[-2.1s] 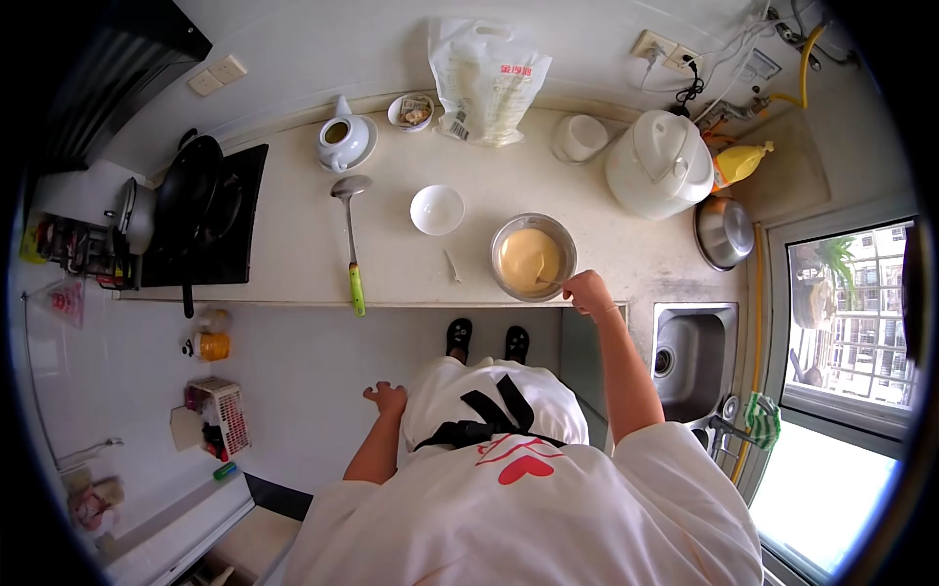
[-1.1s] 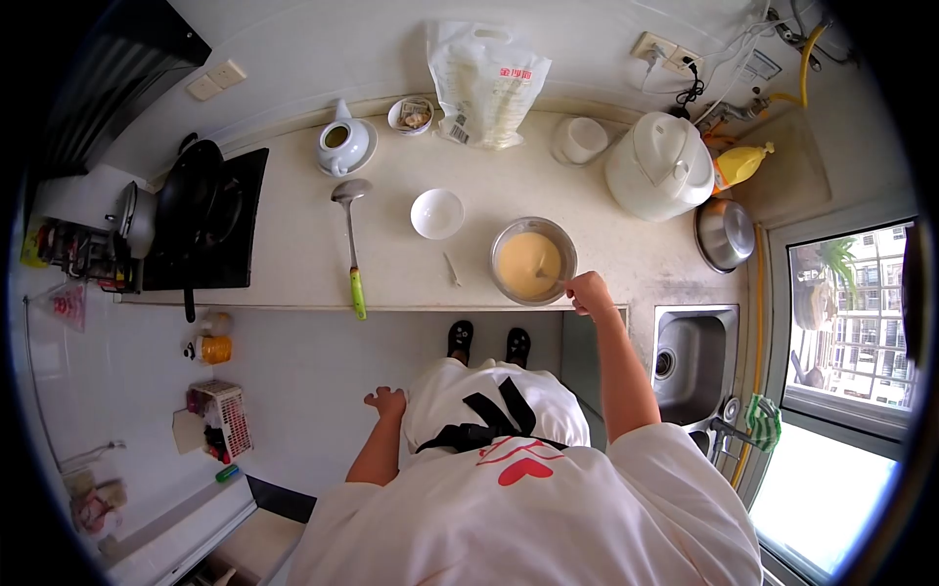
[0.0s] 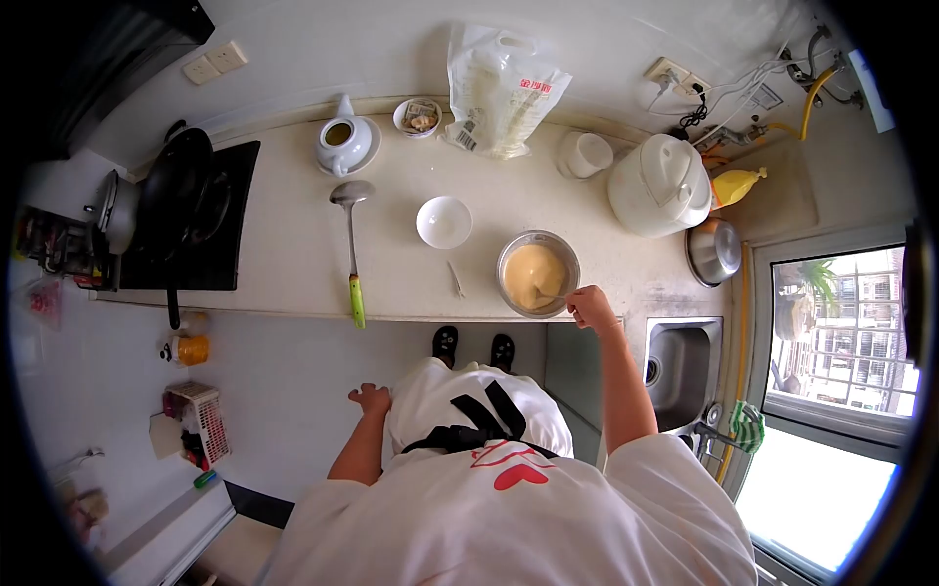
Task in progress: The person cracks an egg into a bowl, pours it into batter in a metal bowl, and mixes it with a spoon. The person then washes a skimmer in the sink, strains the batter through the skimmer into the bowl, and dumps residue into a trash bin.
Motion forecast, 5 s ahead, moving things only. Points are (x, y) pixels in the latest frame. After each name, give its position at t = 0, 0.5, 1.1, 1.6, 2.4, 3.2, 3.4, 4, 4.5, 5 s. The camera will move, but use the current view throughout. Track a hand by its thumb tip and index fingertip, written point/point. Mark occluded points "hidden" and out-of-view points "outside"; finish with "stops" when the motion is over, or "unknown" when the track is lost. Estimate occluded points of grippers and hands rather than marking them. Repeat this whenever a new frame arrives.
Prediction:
metal spoon: (550, 296) (560, 289) (562, 275) (566, 282) (558, 272) (533, 284) (562, 277) (558, 294) (553, 296) (565, 289)
left hand: (382, 389)/(370, 386) (357, 389)/(342, 382) (373, 388)/(361, 379) (375, 393)/(366, 387) (363, 402)/(352, 400) (381, 403)/(369, 400) (381, 405)/(368, 403) (382, 395)/(371, 393) (378, 401)/(365, 397) (364, 324)/(341, 319)
right hand: (571, 295)/(574, 307) (572, 298)/(574, 312) (575, 287)/(577, 301) (576, 297)/(579, 309) (568, 294)/(567, 300) (555, 294)/(555, 302) (576, 288)/(575, 296) (571, 299)/(569, 311) (571, 299)/(574, 307) (570, 312)/(568, 313)

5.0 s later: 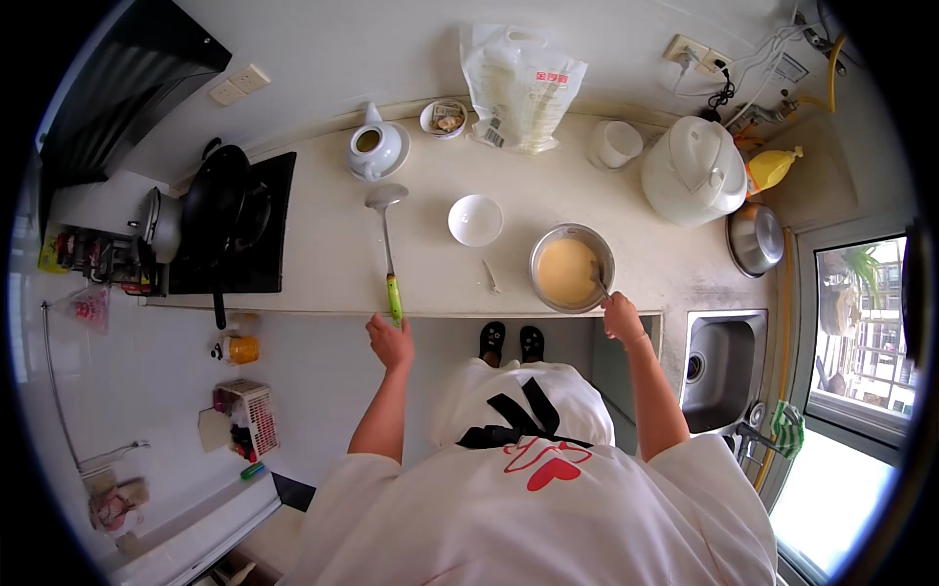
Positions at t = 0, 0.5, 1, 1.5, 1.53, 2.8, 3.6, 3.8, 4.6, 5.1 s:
metal spoon: (600, 283) (591, 289) (584, 292) (581, 293) (581, 293) (593, 288) (591, 288) (585, 285) (580, 288) (592, 285)
metal skimmer with green handle: (387, 252) (372, 241) (419, 251) (462, 261) (462, 260) (455, 258) (401, 268) (385, 270) (375, 268) (424, 267)
left hand: (401, 322)/(379, 317) (389, 292)/(384, 305) (410, 310)/(407, 339) (452, 292)/(455, 319) (453, 291)/(457, 319) (440, 291)/(461, 296) (403, 303)/(420, 302) (398, 310)/(412, 314) (375, 313)/(385, 319) (412, 329)/(420, 338)
right hand: (605, 307)/(604, 307) (596, 299)/(595, 315) (593, 289)/(581, 304) (592, 287)/(582, 307) (591, 288)/(581, 307) (590, 299)/(586, 310) (589, 297)/(588, 309) (583, 296)/(584, 307) (583, 291)/(580, 299) (593, 290)/(586, 303)

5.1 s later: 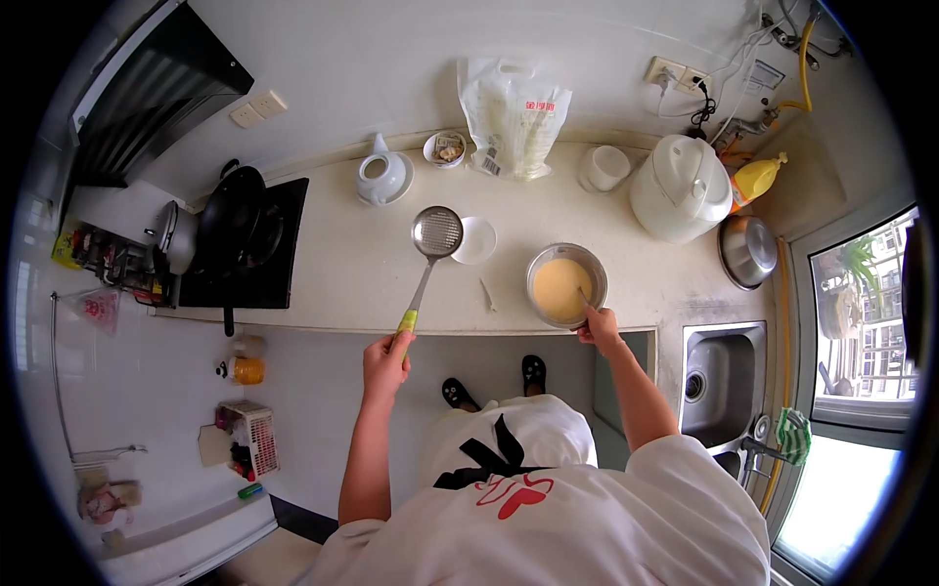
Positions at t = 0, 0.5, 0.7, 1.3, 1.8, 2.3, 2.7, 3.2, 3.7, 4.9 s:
metal mixing bowl: (566, 284) (566, 284) (566, 284) (566, 284) (566, 284) (566, 284) (566, 284) (566, 284) (555, 270) (532, 232)
metal spoon: (584, 300) (584, 298) (585, 297) (588, 297) (586, 292) (561, 272) (569, 290) (587, 272) (589, 268) (573, 227)
metal skimmer with green handle: (423, 281) (469, 275) (460, 272) (454, 271) (451, 271) (448, 268) (447, 268) (445, 268) (446, 268) (436, 269)
left hand: (408, 331)/(415, 342) (450, 305)/(455, 321) (440, 298)/(443, 315) (431, 295)/(434, 313) (431, 293)/(436, 304) (433, 289)/(437, 305) (429, 292)/(437, 303) (428, 292)/(434, 303) (429, 293)/(434, 305) (430, 297)/(428, 313)
right hand: (585, 306)/(579, 318) (585, 300)/(581, 318) (587, 300)/(584, 317) (591, 301)/(585, 316) (594, 293)/(587, 307) (580, 279)/(574, 294) (576, 283)/(574, 303) (592, 287)/(594, 286) (585, 284)/(590, 286) (566, 244)/(573, 246)

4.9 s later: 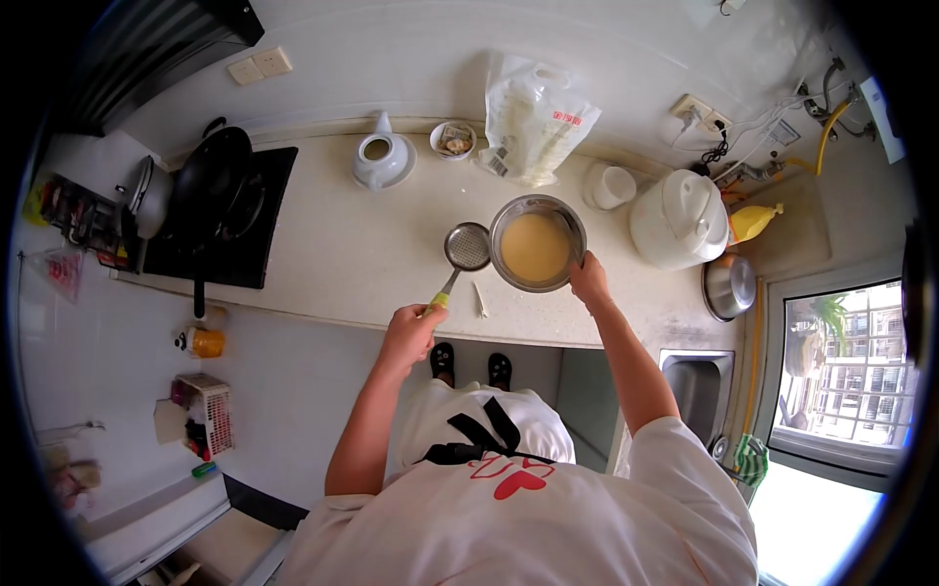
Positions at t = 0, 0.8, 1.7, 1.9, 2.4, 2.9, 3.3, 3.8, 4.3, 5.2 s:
metal mixing bowl: (537, 243) (495, 214) (485, 206) (484, 206) (482, 202) (481, 199) (479, 200) (479, 198) stops
right hand: (572, 262)/(576, 264) (541, 230)/(548, 227) (536, 222)/(543, 216) (536, 219)/(543, 215) (537, 215)/(544, 211) (535, 209)/(544, 207) stops

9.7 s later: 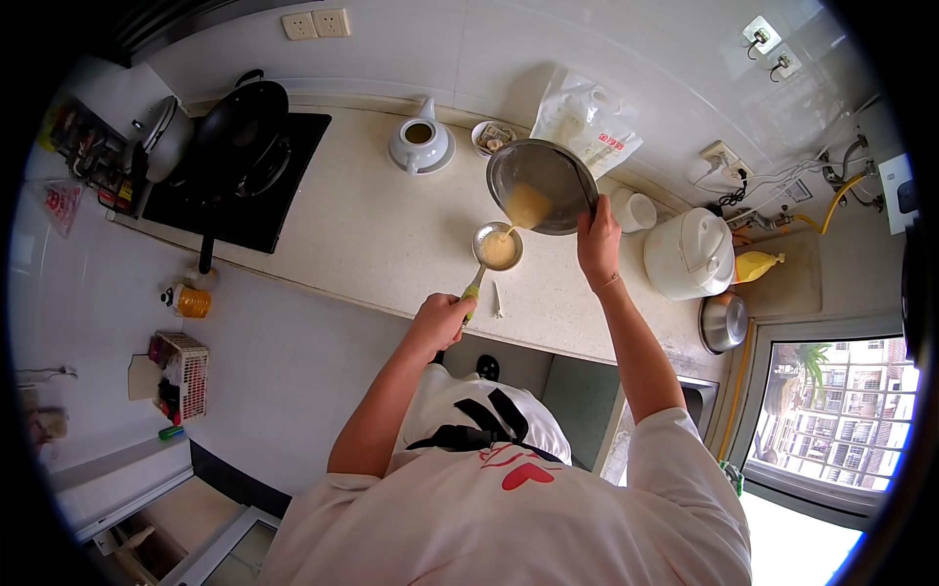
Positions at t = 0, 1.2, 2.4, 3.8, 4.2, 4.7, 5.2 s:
metal mixing bowl: (541, 188) (533, 188) (514, 207) (520, 231) (534, 233) (534, 234) (550, 233)
metal spoon: (588, 198) (582, 204) hidden hidden hidden hidden (588, 235)
right hand: (587, 213)/(593, 208) (581, 220)/(587, 199) (550, 250)/(553, 211) (547, 274)/(546, 238) (556, 272)/(566, 235) (559, 270)/(568, 233) (569, 260)/(580, 248)

